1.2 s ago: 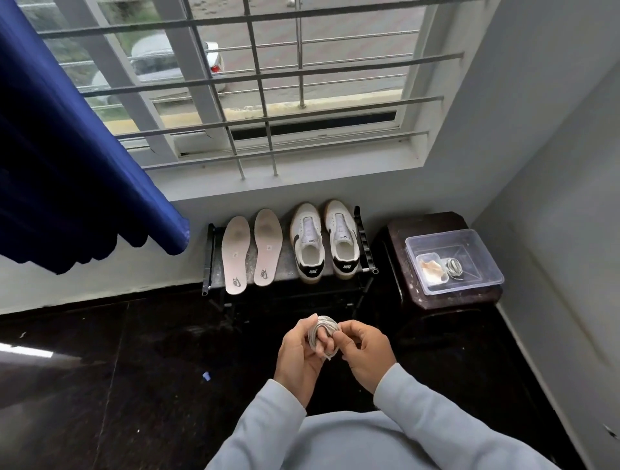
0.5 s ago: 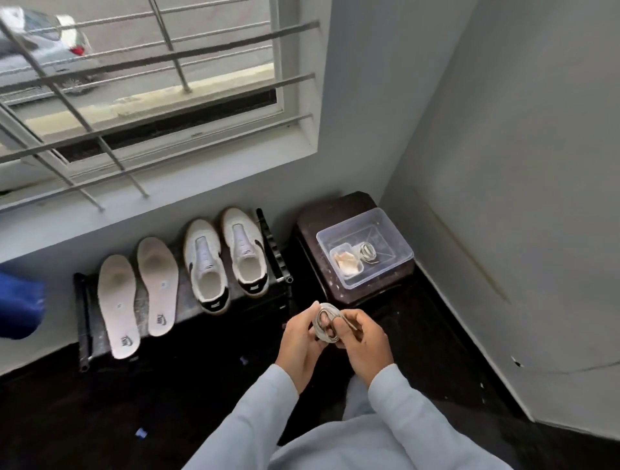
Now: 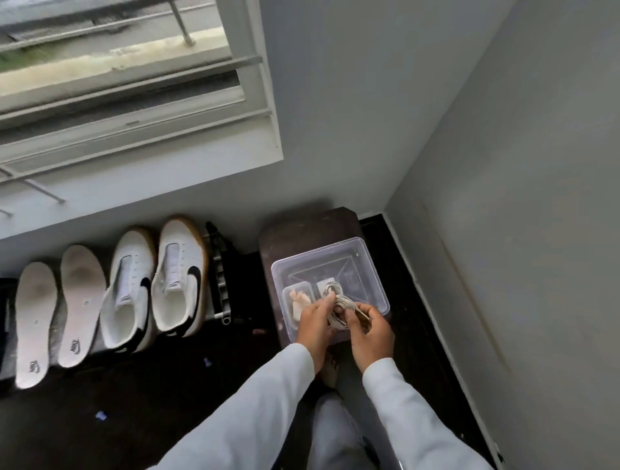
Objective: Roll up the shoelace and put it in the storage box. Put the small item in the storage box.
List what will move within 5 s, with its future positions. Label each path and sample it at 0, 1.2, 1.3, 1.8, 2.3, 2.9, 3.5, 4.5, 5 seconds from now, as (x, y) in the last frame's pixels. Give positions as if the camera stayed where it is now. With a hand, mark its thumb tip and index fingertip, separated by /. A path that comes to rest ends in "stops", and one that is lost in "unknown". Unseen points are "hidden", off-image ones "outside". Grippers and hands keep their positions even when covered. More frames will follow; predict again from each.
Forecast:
coiled white shoelace: (341, 311) (362, 289) stops
small blue plastic piece: (101, 416) (101, 416) (101, 416) (101, 416) (101, 416) (101, 416) (101, 416) (28, 447) hidden
left hand: (336, 299)/(346, 304) (346, 297)/(345, 287) (341, 305)/(340, 293) (274, 388)/(261, 368) outside outside (74, 443)/(70, 426) (26, 448)/(29, 442) unknown
right hand: (347, 310)/(349, 307) (365, 296)/(373, 288) (365, 299)/(375, 288) (286, 360)/(296, 325) outside/(151, 435) outside (79, 450)/(87, 425) (13, 460)/(8, 452) unknown

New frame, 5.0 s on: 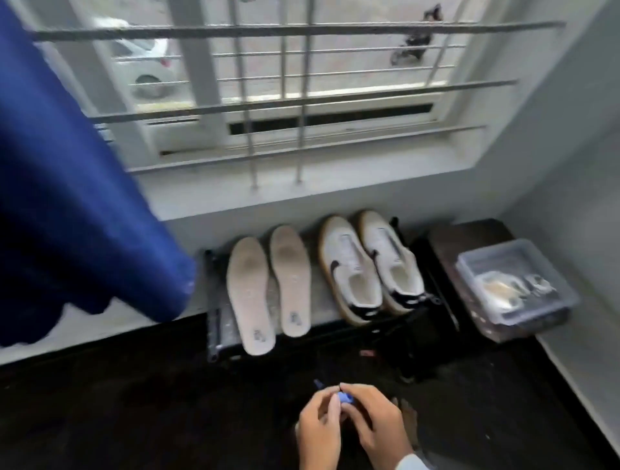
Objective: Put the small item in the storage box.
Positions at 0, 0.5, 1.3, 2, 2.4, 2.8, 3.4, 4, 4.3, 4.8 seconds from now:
small blue plastic piece: (319, 384) (319, 384) (319, 384) (319, 384) (319, 384) (319, 384) (320, 405) (378, 409) (477, 351) (540, 257)

